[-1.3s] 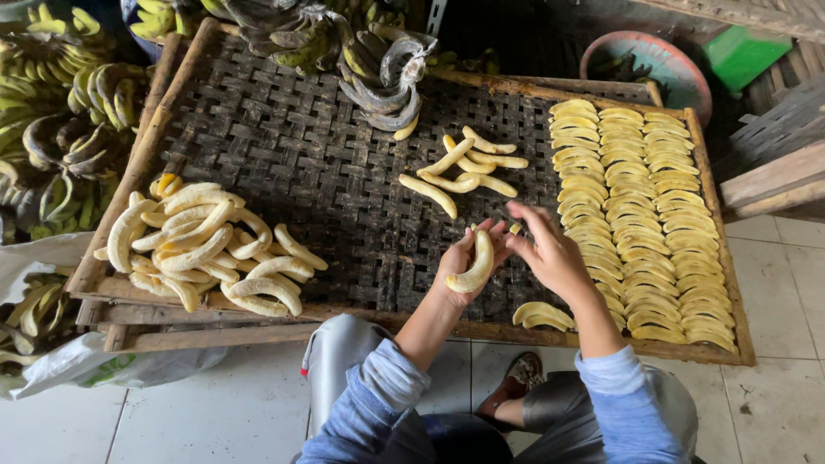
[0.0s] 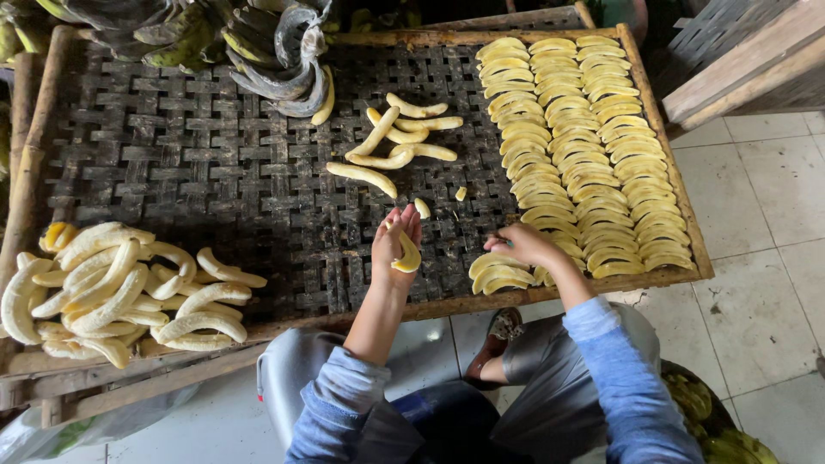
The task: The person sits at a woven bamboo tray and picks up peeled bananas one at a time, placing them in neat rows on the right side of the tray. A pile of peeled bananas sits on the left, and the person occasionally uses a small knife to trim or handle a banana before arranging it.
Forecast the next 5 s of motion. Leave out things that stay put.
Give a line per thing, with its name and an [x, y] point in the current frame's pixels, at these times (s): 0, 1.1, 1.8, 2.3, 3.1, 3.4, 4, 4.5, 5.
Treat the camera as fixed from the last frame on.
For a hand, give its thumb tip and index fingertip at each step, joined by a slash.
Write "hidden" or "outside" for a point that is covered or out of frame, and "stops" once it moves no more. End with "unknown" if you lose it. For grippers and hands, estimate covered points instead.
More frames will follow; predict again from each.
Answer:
small knife with turquoise handle: [500, 240] [507, 226] [478, 236] [450, 245] [418, 266] hidden hidden hidden hidden
sliced peeled banana: [409, 254] [491, 246] stops
long peeled banana: [365, 175] [365, 175] [364, 172] [380, 219] [370, 226] [372, 224] [394, 228] [403, 229] [413, 232]
left hand: [395, 216]/[398, 207] [408, 217]/[408, 209] [348, 206]/[340, 203] [346, 185]/[341, 170] [326, 201]/[330, 183] [330, 200]/[335, 183] [362, 192]/[375, 178] [377, 189]/[389, 178] [388, 189]/[405, 182]
right hand: [485, 248]/[485, 245] [494, 242]/[492, 237] [370, 182]/[383, 168] [423, 230]/[419, 233] [427, 272]/[415, 247] [425, 263]/[415, 238] [423, 251]/[411, 226] [422, 240]/[413, 213] [416, 231]/[415, 202]

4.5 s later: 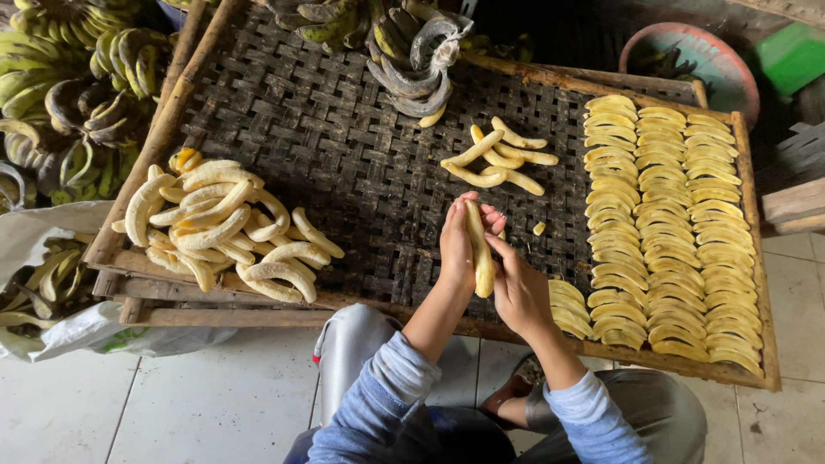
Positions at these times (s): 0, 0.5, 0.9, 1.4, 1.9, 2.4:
long peeled banana: [480, 247] [488, 253] [491, 257] [493, 269] [479, 291] [491, 268]
left hand: [460, 203]/[475, 196] [470, 206]/[488, 204] [475, 214]/[493, 211] [489, 223]/[525, 238] [489, 227]/[544, 254] [467, 232]/[491, 238]
right hand: [492, 264]/[492, 236] [489, 253]/[496, 226] [495, 239]/[499, 217] [512, 273]/[504, 239] [513, 296]/[496, 270] [522, 267]/[515, 262]

